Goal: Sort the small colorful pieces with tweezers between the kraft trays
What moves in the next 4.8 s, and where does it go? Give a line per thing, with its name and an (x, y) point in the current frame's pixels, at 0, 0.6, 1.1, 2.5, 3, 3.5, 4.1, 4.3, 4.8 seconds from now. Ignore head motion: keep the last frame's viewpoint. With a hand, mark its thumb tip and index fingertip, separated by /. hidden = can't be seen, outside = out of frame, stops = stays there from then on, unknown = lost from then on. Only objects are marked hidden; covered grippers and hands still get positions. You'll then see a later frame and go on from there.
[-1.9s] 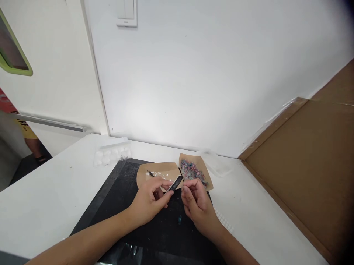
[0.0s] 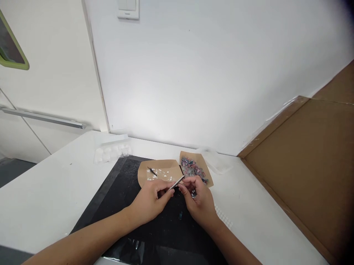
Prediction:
left hand: (174, 190)/(180, 189) (176, 190)/(179, 193) (176, 191)/(180, 190) (172, 189)/(177, 191) (172, 190)/(179, 190) (172, 190)/(175, 196) (176, 191)/(179, 190) (175, 190)/(178, 193) (175, 189)/(176, 196)

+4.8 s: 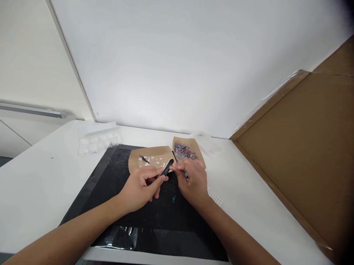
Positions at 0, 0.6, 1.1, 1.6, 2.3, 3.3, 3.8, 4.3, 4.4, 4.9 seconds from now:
small artificial nail tip: (171, 167) (172, 170) (167, 175) (174, 169) (173, 170) (168, 175) (172, 171) (174, 172) (172, 173) (172, 170)
left hand: (166, 177)/(168, 183) (166, 177)/(172, 171) (164, 178)/(172, 173) (165, 178)/(172, 177) (169, 179)/(173, 173) (163, 176)/(172, 167) (160, 174)/(167, 165) (160, 173)/(166, 164) (162, 174)/(166, 165) (166, 178)/(168, 167)
right hand: (172, 168)/(175, 175) (174, 170)/(175, 171) (172, 173)/(174, 177) (175, 172)/(176, 175) (176, 172)/(177, 175) (170, 175)/(172, 176) (173, 171)/(177, 170) (176, 172)/(178, 172) (174, 175)/(175, 173) (175, 170)/(176, 168)

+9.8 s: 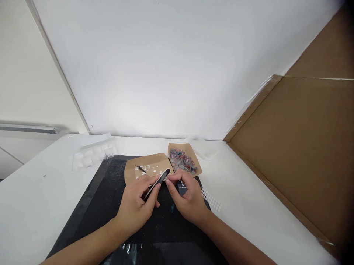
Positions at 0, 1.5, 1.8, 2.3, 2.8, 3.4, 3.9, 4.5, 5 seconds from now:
black nail file: (157, 184) (156, 184) (156, 185) (155, 184) (155, 185) (156, 187) (156, 185) (135, 167) (137, 167)
small artificial nail tip: (166, 179) (170, 174) (170, 173) (169, 174) (169, 175) (174, 172) (164, 181) (173, 173) (171, 175)
left hand: (159, 187)/(163, 177) (158, 186)/(163, 178) (158, 186)/(163, 178) (159, 185)/(164, 178) (159, 185)/(164, 177) (159, 187)/(165, 181) (160, 187)/(165, 178) (144, 168)/(148, 163) (145, 168)/(149, 163)
right hand: (169, 181)/(169, 181) (172, 175)/(171, 178) (172, 174)/(170, 176) (171, 175)/(169, 174) (170, 177)/(169, 175) (177, 173)/(176, 174) (168, 183)/(167, 183) (175, 174)/(176, 173) (173, 175)/(173, 176)

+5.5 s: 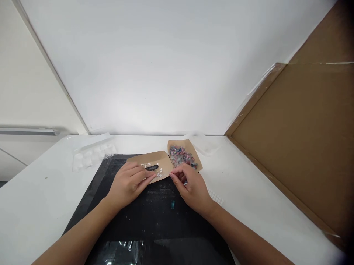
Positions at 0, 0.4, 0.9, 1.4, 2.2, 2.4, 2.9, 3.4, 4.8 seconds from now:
small artificial nail tip: (170, 173) (166, 179) (166, 186) (173, 197) (175, 199) (174, 196) (171, 191) (170, 190) hidden
left hand: (152, 176)/(153, 176) (156, 187)/(164, 190) (163, 188)/(167, 188) (169, 198)/(177, 194) (169, 200)/(173, 202) (170, 199)/(171, 200) (167, 192)/(168, 197) (166, 191)/(167, 193) (170, 198)/(168, 197)
right hand: (172, 174)/(173, 176) (169, 181)/(173, 182) (169, 189)/(172, 190) (171, 197)/(179, 205) (168, 199)/(177, 196) (168, 196)/(174, 188) (167, 194)/(172, 187) (165, 195)/(165, 182) (166, 199)/(163, 189)

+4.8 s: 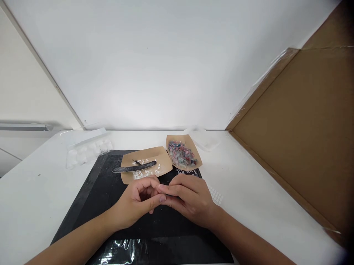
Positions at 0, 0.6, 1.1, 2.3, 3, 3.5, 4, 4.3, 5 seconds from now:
left hand: (166, 197)/(164, 196) (165, 209)/(162, 210) (164, 216)/(160, 217) (167, 200)/(161, 207) (164, 215)/(158, 214) (167, 207)/(161, 207) (167, 199)/(161, 203) (167, 200)/(159, 202) (167, 200)/(158, 203)
right hand: (163, 198)/(159, 187) (160, 213)/(158, 198) (160, 219)/(159, 204) (161, 203)/(161, 190) (158, 218)/(158, 201) (159, 211)/(160, 196) (161, 205)/(161, 191) stops

